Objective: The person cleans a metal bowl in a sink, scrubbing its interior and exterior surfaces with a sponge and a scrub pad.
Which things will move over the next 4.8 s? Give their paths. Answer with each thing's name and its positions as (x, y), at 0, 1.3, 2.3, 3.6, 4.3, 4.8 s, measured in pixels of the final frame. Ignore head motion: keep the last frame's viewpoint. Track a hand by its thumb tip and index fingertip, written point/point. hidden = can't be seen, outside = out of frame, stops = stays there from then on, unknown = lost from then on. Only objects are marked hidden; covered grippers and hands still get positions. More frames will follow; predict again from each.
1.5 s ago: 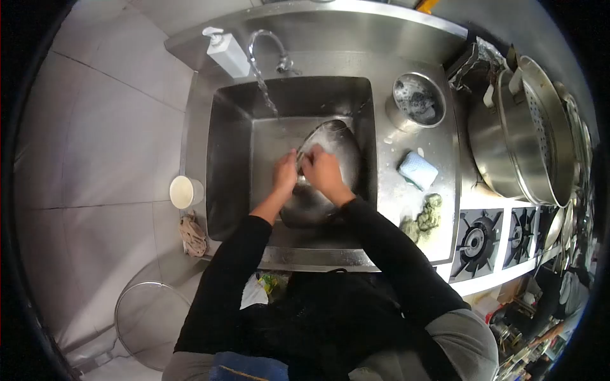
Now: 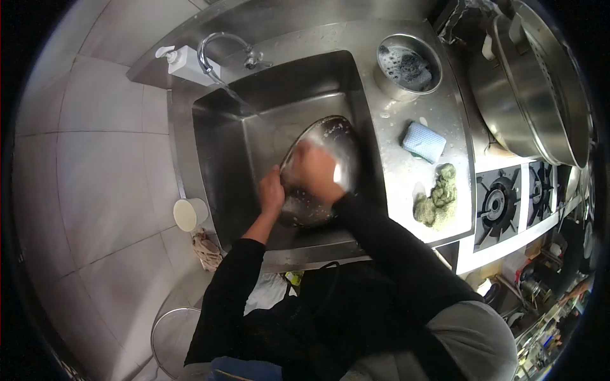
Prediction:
left hand: (275, 165)/(284, 181) (278, 169)/(291, 173) (277, 164)/(286, 176) (273, 157)/(288, 161) (278, 173)/(291, 177) (276, 166)/(295, 172)
right hand: (301, 145)/(305, 144) (285, 172)/(286, 168) (322, 124)/(324, 124) (290, 153)/(297, 154) (319, 127)/(326, 128) (296, 161)/(301, 160)

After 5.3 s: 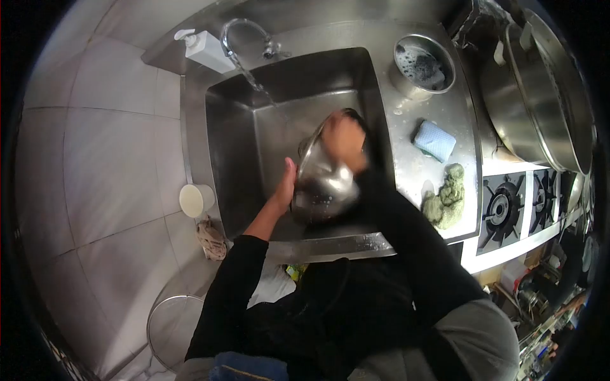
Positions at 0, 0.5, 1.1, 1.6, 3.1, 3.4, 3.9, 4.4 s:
large stainless steel bowl: (327, 170) (322, 169) (324, 157) (322, 159) (336, 165) (336, 165) (335, 163) (331, 169)
small dark scrub pad: hidden hidden hidden hidden hidden (416, 61) (410, 57) (315, 151)
left hand: (287, 158)/(308, 163) (283, 141)/(286, 151) (288, 131)/(286, 144) (280, 145)/(285, 153) (303, 152)/(297, 168) (303, 152)/(298, 167) (302, 154)/(303, 153) (304, 155)/(307, 155)
right hand: (327, 127)/(332, 129) (325, 126)/(330, 128) (308, 171)/(313, 145) (333, 148)/(347, 136) (427, 67)/(419, 62) (423, 69)/(423, 63) (427, 68)/(429, 54) (326, 150)/(333, 147)

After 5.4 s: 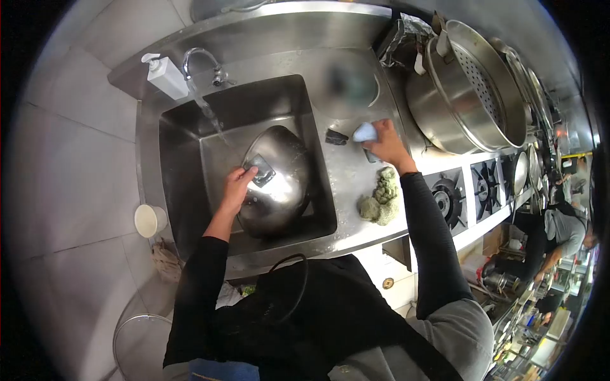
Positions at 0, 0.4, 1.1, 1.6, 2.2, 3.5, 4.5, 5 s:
large stainless steel bowl: (274, 182) (272, 182) (266, 185) (266, 179) (268, 180) (267, 186) (264, 177) (254, 177)
light blue sponge: (366, 133) (373, 126) (280, 140) (261, 176) (277, 130) (217, 107) (263, 178) (250, 181)
small dark scrub pad: (260, 170) (260, 170) hidden hidden hidden (227, 123) hidden hidden
left hand: (255, 169)/(251, 180) (256, 169)/(251, 178) (233, 163)/(238, 160) (226, 164)/(233, 180) (235, 168)/(241, 187) (235, 169)/(243, 193) (217, 172)/(230, 187) (212, 159)/(218, 177)
right hand: (363, 143)/(374, 120) (362, 132)/(367, 127) (266, 157)/(270, 142) (268, 171)/(268, 159) (272, 142)/(277, 130) (217, 116)/(223, 96) (262, 174)/(275, 159) (249, 177)/(259, 159)

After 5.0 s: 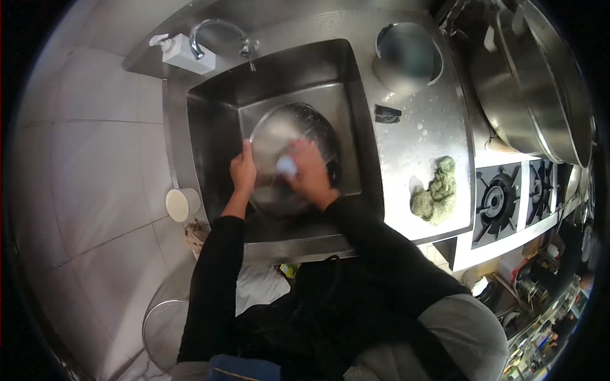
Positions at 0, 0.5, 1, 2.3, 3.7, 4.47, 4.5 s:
light blue sponge: (288, 166) (338, 121) (308, 147) (313, 117) (321, 109) (281, 167) (298, 152)
left hand: (245, 140)/(254, 157) (244, 154)/(257, 170) (240, 159)/(256, 169) (243, 157)/(257, 168) (255, 158)/(267, 165) (249, 129)/(253, 140) (251, 131)/(254, 143)
right hand: (286, 161)/(298, 140) (326, 131)/(332, 125) (312, 147)/(321, 129) (309, 130)/(313, 122) (312, 124)/(313, 117) (298, 162)/(293, 149) (309, 151)/(307, 139)

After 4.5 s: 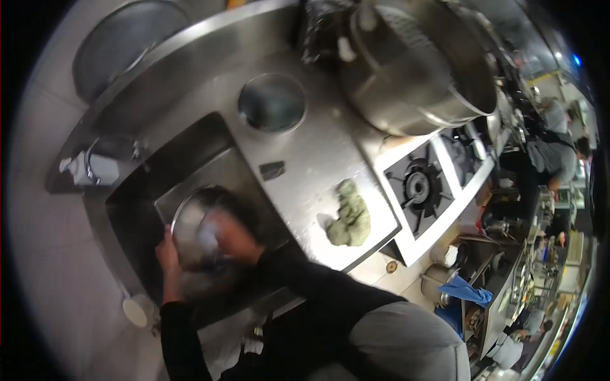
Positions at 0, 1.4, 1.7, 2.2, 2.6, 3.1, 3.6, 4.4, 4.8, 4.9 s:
large stainless steel bowl: (213, 238) (214, 245) (208, 244) (205, 241) (209, 242) (212, 241) (215, 246) (215, 243) (217, 245) (207, 250)
light blue sponge: (210, 234) (189, 254) (215, 222) (199, 227) (201, 219) (196, 235) (218, 185) (226, 191) (234, 186) (209, 203)
left hand: (167, 228)/(175, 236) (173, 253)/(187, 266) (169, 241)/(180, 256) (158, 231)/(171, 235) (166, 240)/(178, 253) (168, 245)/(181, 255) (178, 246)/(190, 255) (174, 243)/(186, 255) (172, 268)/(186, 266) (171, 243)/(179, 247)
right hand: (218, 231)/(213, 220) (201, 243)/(195, 228) (219, 237)/(219, 223) (203, 224)/(207, 210) (205, 229)/(203, 217) (205, 233)/(197, 218) (207, 196)/(214, 189) (219, 203)/(227, 194) (228, 190)/(232, 184) (211, 219)/(210, 206)

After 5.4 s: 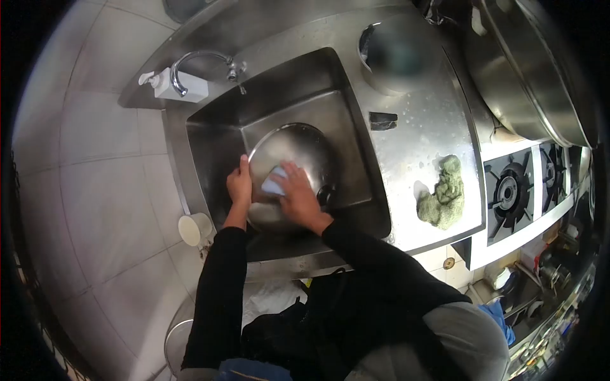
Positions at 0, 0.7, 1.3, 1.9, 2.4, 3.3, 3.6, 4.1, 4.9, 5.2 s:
large stainless steel bowl: (291, 177) (307, 176) (303, 176) (295, 174) (305, 175) (308, 180) (310, 177) (307, 179) (302, 179) (304, 183)
light blue sponge: (276, 181) (284, 144) (293, 143) (319, 129) (301, 144) (369, 45) (376, 57) (309, 83) (322, 127) (322, 127)
left hand: (242, 158)/(247, 172) (257, 178)/(273, 186) (262, 174)/(277, 176) (245, 174)/(261, 174) (253, 172)/(265, 185) (255, 176)/(266, 189) (264, 169)/(263, 163) (272, 157)/(267, 166) (254, 174)/(263, 180) (254, 188)/(270, 197)
right hand: (291, 174)/(291, 160) (289, 153)/(295, 141) (293, 153)/(294, 140) (311, 138)/(318, 132) (301, 159)/(302, 145) (358, 68)/(378, 53) (381, 66)/(389, 64) (299, 106)/(319, 87) (314, 132)/(327, 130) (310, 127)/(322, 124)

